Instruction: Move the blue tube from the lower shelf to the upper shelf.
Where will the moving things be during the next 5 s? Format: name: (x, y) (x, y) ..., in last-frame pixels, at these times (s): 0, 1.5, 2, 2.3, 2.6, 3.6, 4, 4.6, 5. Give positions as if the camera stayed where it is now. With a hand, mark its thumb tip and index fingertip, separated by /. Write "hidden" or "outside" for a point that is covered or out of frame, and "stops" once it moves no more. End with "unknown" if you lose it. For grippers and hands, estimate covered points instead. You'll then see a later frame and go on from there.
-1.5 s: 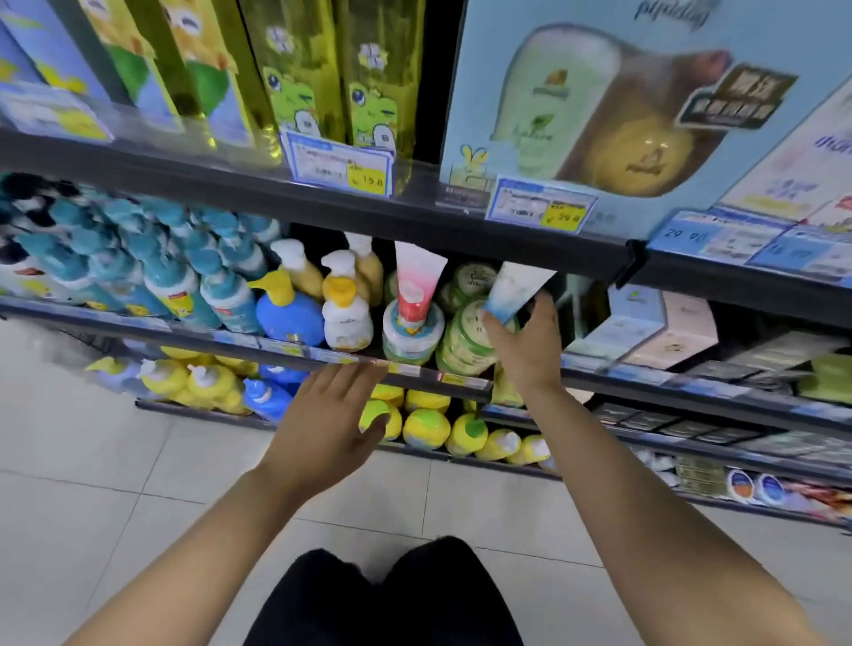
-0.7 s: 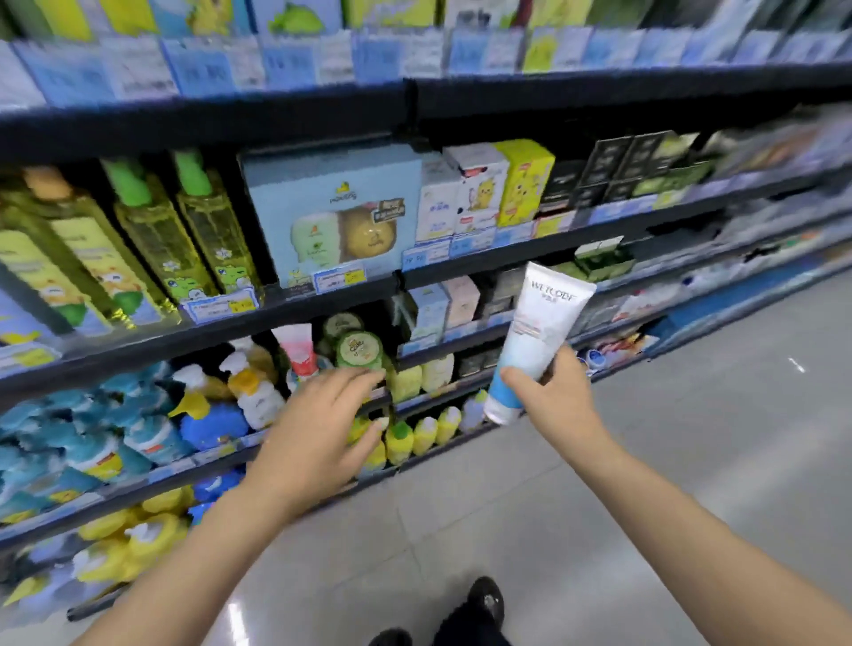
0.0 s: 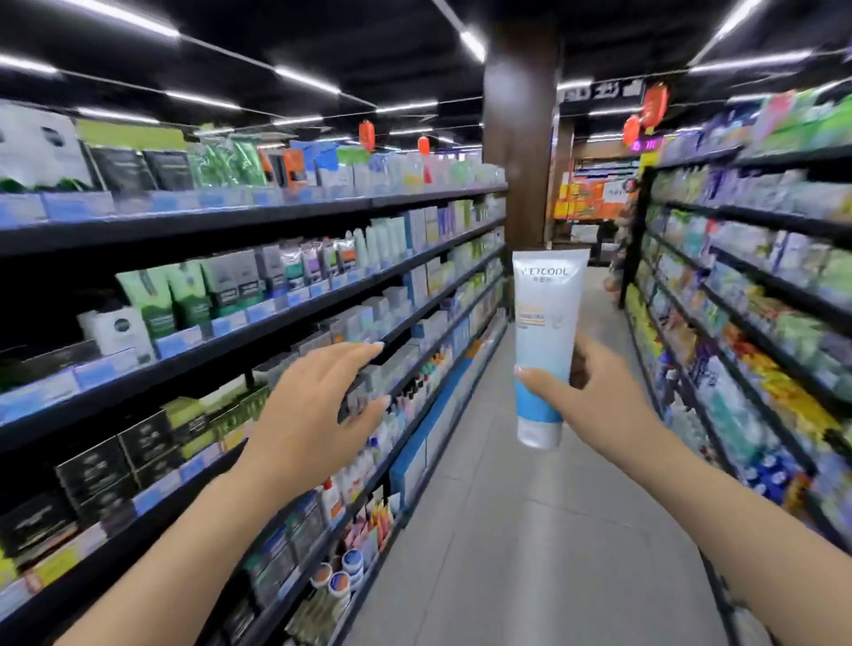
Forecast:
white and blue tube: (545, 345) (528, 205) (479, 192) (457, 180) (440, 163) (403, 170) stops
left hand: (386, 397)/(377, 346) (482, 224)/(476, 214) (435, 202)/(428, 193) (414, 198)/(406, 190) (409, 190)/(401, 185) (407, 193)/(401, 188) (408, 194)/(401, 188) (408, 194)/(401, 188) (422, 206)/(415, 196)
right hand: (513, 369)/(530, 338) (520, 215)/(526, 207) (474, 199)/(476, 194) (452, 189)/(454, 183) (434, 170)/(436, 164) (401, 179)/(399, 176) (397, 179)/(396, 177) (404, 173)/(400, 169) (444, 192)/(437, 190)

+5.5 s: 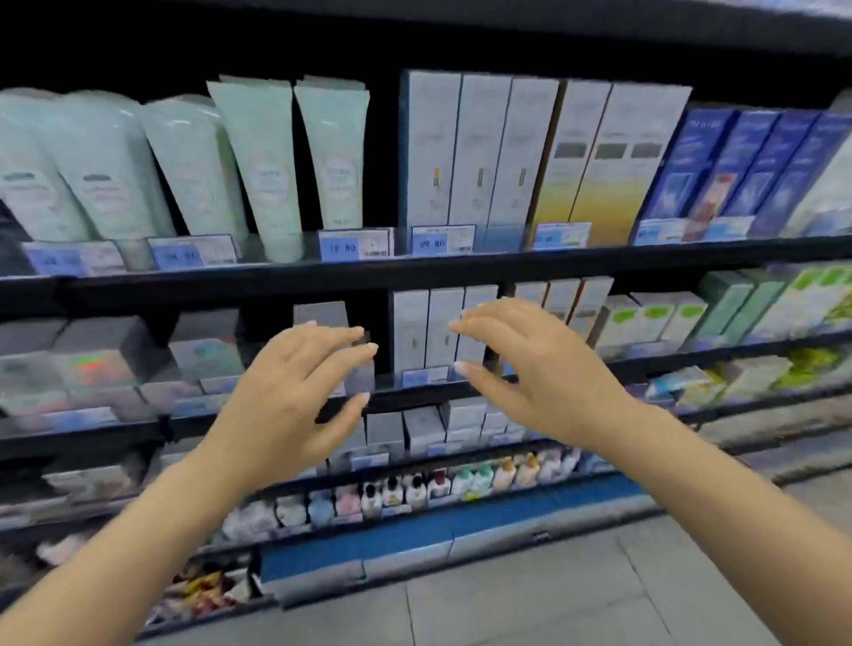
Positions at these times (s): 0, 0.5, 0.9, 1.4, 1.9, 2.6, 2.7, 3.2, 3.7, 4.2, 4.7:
white and blue tube: (672, 382) (672, 382) (672, 382) (672, 382) (672, 382) (672, 382) (672, 382) (672, 382) (675, 378) (719, 391) (818, 390)
left hand: (365, 387)/(367, 346) (438, 542)/(452, 482) outside/(749, 580) outside (836, 486)/(806, 460) (794, 437)/(755, 424) (792, 438)/(751, 423) (737, 428)/(710, 408) (673, 402)/(658, 374) (705, 419)/(699, 393) (824, 432)/(801, 401)
right hand: (461, 362)/(457, 327) (568, 549)/(569, 496) outside outside outside outside/(836, 399) (848, 411)/(822, 397) (798, 409)/(774, 395) (762, 436)/(748, 422) (801, 429)/(779, 416) (830, 412)/(798, 403)

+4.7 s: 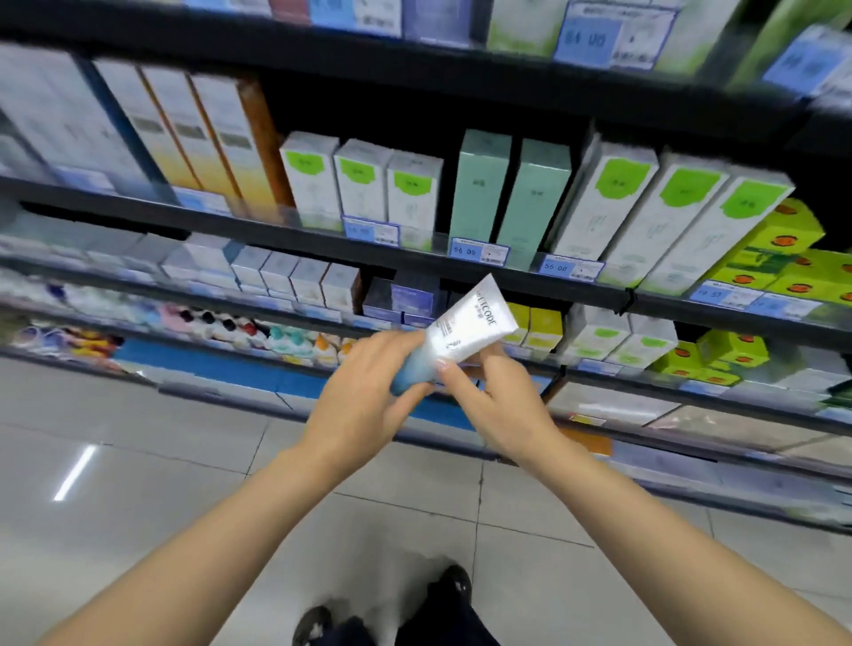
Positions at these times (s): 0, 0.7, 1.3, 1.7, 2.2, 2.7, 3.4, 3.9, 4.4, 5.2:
white and blue tube: (458, 332) hidden hidden hidden hidden outside outside outside hidden hidden

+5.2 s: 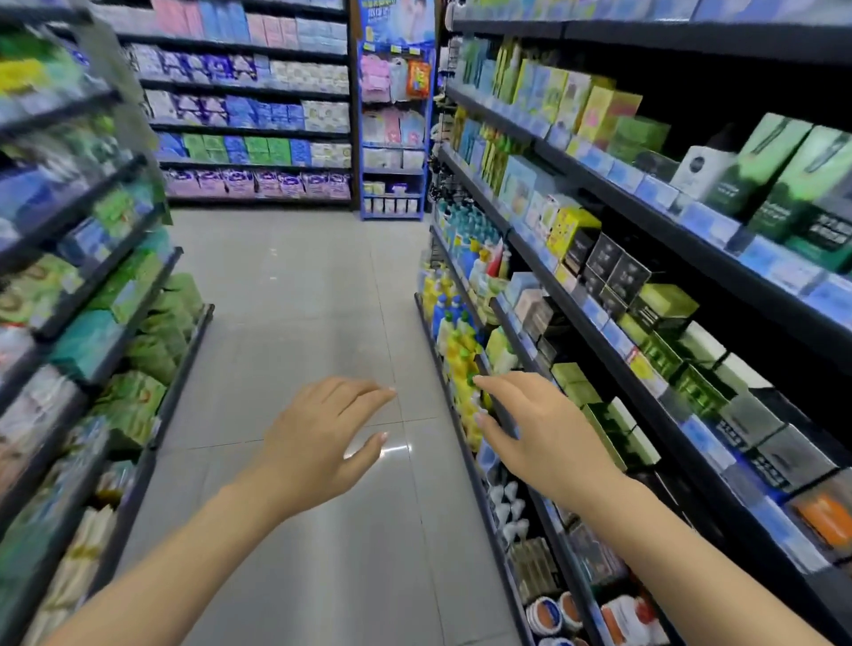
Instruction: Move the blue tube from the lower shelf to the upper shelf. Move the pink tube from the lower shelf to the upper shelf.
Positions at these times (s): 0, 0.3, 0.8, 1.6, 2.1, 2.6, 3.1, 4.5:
pink tube: (495, 257) (495, 257) (495, 257) (495, 257) (495, 257) (495, 257) (494, 257) (415, 101)
left hand: (381, 432)/(387, 395) (369, 326)/(371, 307) (351, 236)/(356, 229) (414, 206)/(422, 205) (434, 205)/(445, 207) (462, 243)/(470, 248) (483, 255)/(497, 254) (429, 103)/(449, 106)
right hand: (480, 416)/(479, 383) (444, 320)/(442, 301) (404, 243)/(408, 235) (441, 215)/(444, 220) (450, 228)/(460, 232) (472, 260)/(484, 264) (488, 263)/(497, 267) (411, 124)/(412, 110)

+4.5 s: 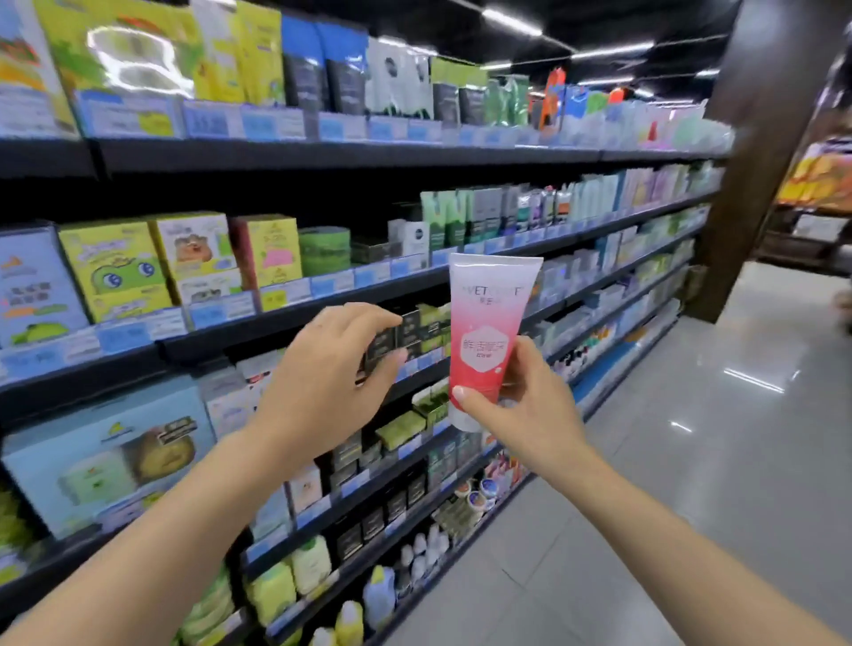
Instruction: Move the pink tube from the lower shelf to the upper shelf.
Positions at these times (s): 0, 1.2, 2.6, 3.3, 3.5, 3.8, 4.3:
pink tube: (485, 337) (819, 191) (751, 167) (691, 134) (678, 122) (661, 119) (651, 130)
left hand: (398, 354)/(393, 330) (737, 208)/(729, 194) (700, 173)/(691, 164) (654, 156)/(640, 147) stops
right hand: (452, 394)/(478, 357) (797, 219)/(824, 187) (742, 182)/(753, 164) (687, 147)/(692, 132) (674, 133)/(678, 121) (657, 131)/(660, 119) (650, 140)/(652, 127)

